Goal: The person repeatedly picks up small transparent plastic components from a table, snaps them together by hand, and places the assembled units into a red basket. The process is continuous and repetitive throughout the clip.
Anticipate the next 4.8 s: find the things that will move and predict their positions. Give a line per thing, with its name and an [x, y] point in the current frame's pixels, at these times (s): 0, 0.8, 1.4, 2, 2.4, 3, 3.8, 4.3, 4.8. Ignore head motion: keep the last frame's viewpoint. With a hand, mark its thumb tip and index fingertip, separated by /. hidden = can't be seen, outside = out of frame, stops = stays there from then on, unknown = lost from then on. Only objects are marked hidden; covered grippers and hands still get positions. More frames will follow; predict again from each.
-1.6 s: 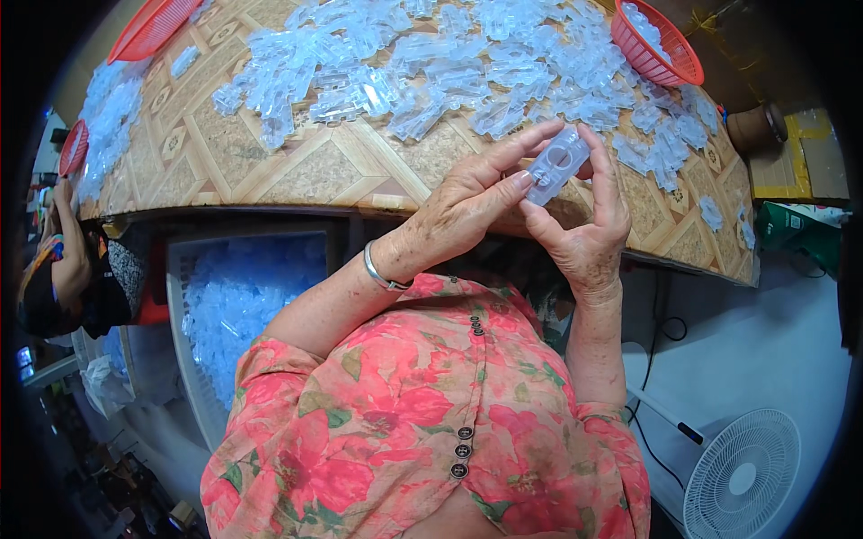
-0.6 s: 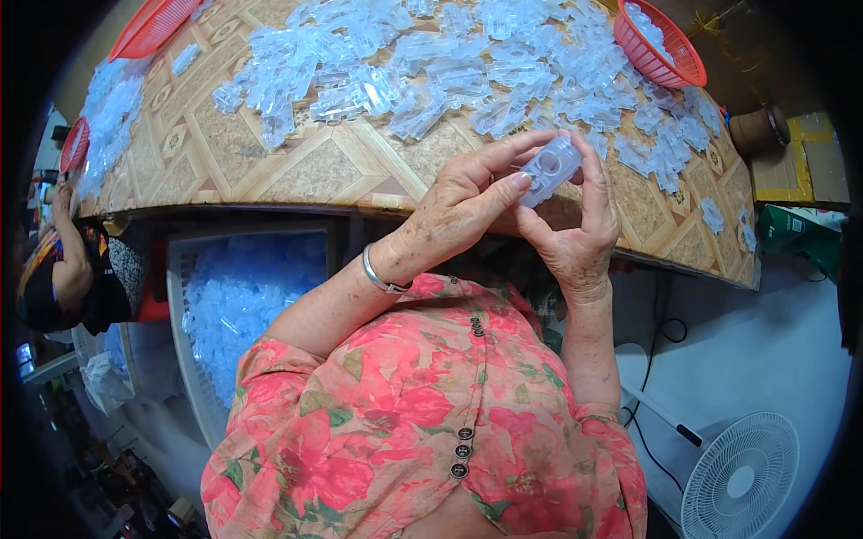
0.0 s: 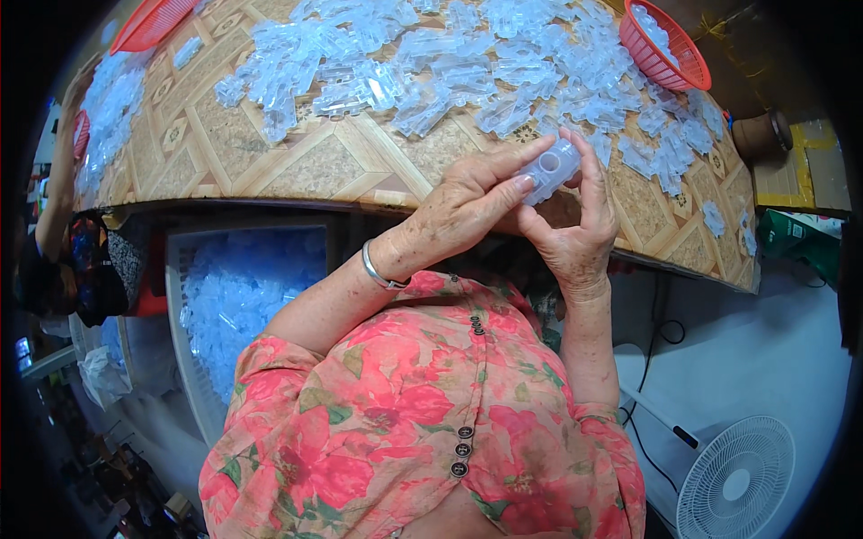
clear plastic casing with round hole: [547, 171] [548, 171] [511, 174] [510, 171] stops
small red basket of plastic parts: [665, 46] [665, 46] [665, 46] [665, 46] [666, 40] [695, 64] [743, 165] stops
left hand: [532, 187]/[547, 141] [542, 205]/[557, 148] [502, 184]/[518, 152] [500, 185]/[509, 152] [505, 186]/[513, 149] [501, 182]/[509, 149] [502, 183]/[508, 149] [504, 190]/[511, 154] [504, 182]/[511, 149]
right hand: [517, 197]/[573, 133] [501, 193]/[575, 141] [524, 195]/[538, 164] [561, 150]/[570, 120] [627, 61]/[634, 51] [684, 95]/[685, 94] [703, 129]/[709, 125] [675, 98]/[676, 94] [643, 147]/[640, 138]

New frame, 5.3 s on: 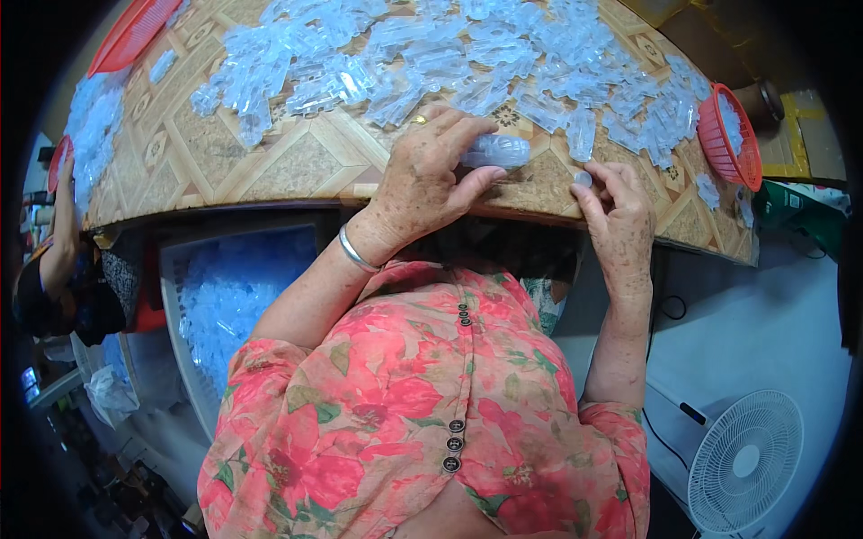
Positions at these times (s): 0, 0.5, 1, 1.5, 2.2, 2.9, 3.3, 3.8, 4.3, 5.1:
clear plastic casing with round hole: [495, 151] [499, 155] [491, 152] [515, 168] [513, 176] [260, 266] hidden hidden hidden hidden
small round plastic cap: [583, 179] [517, 151] [511, 148] hidden hidden hidden hidden hidden hidden hidden
clear plastic half shell: [206, 98] [206, 98] [206, 98] [206, 98] [206, 98] [206, 98] [206, 98] [206, 98] [221, 95] [494, 182]
left hand: [494, 170]/[493, 130] [495, 172]/[497, 134] [494, 155]/[488, 109] [505, 156]/[508, 141] [510, 163]/[513, 151] [256, 255]/[263, 254] [208, 207]/[198, 202] [226, 102]/[207, 77] [187, 105]/[229, 78] [506, 108]/[505, 166]
right hand: [583, 186]/[589, 170] [512, 160]/[518, 135] [516, 153]/[533, 120] [519, 142]/[510, 152] [512, 144]/[507, 160] [514, 154]/[505, 152] [517, 156]/[508, 155] [522, 162]/[513, 156] [530, 164]/[520, 154] [491, 224]/[518, 113]

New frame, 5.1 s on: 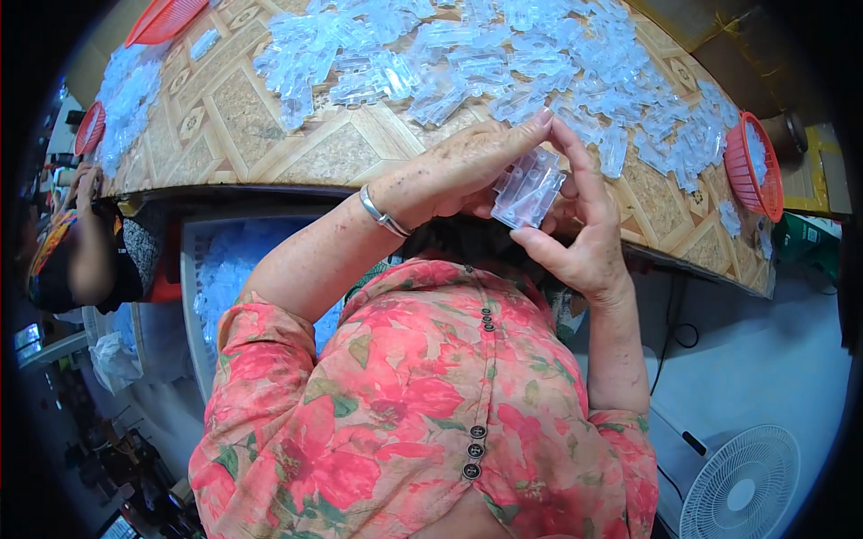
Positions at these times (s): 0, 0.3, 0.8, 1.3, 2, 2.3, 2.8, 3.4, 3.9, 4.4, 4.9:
clear plastic half shell: [527, 189] [555, 169] [525, 146] [544, 147] [555, 152] [558, 161] [555, 159] [564, 162] [572, 156] [579, 170] [580, 172]
clear plastic half shell: [614, 151] [614, 151] [614, 155] [598, 177] [583, 175] [592, 183] [618, 175] [580, 171] [587, 182] stops
left hand: [544, 117]/[538, 174] [553, 171]/[557, 173] [526, 155]/[533, 152] [551, 168]/[553, 139] [557, 180]/[558, 146] [565, 181]/[567, 152] [562, 177]/[569, 151] [568, 180]/[573, 141] [560, 157]/[573, 137] [565, 174]/[581, 148] [563, 178]/[584, 150]
right hand: [521, 229]/[555, 123] [529, 206]/[587, 142] [596, 178]/[628, 159] [570, 196]/[613, 179] [567, 199]/[610, 150] [598, 191]/[600, 163] [619, 191]/[623, 175] [554, 205]/[606, 154] [556, 206]/[618, 150] stops

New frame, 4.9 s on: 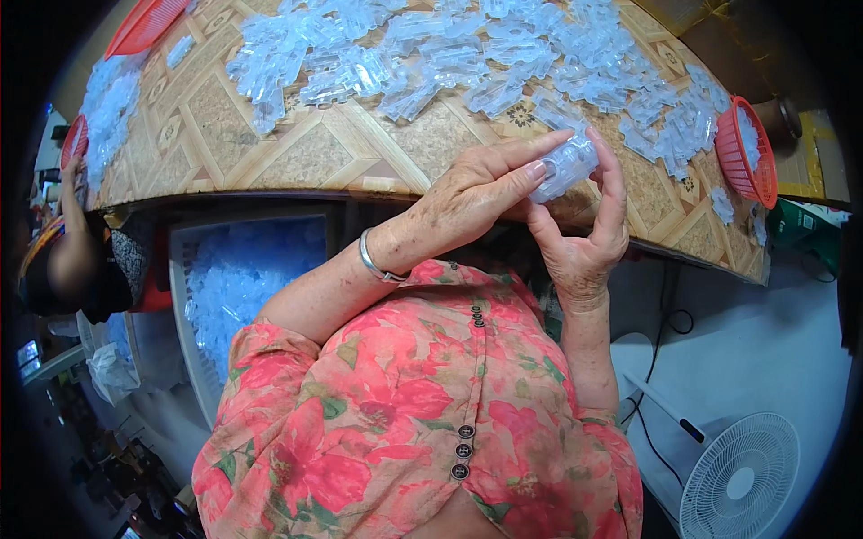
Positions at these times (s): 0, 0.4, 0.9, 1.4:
clear plastic half shell: [568, 171] [568, 171] [565, 170] [550, 178]
left hand: [543, 170]/[565, 139] [542, 172]/[565, 137] [541, 173]/[563, 136] [530, 191]/[555, 142]
right hand: [532, 199]/[598, 141] [525, 194]/[602, 145] [522, 193]/[600, 147] [544, 191]/[579, 145]

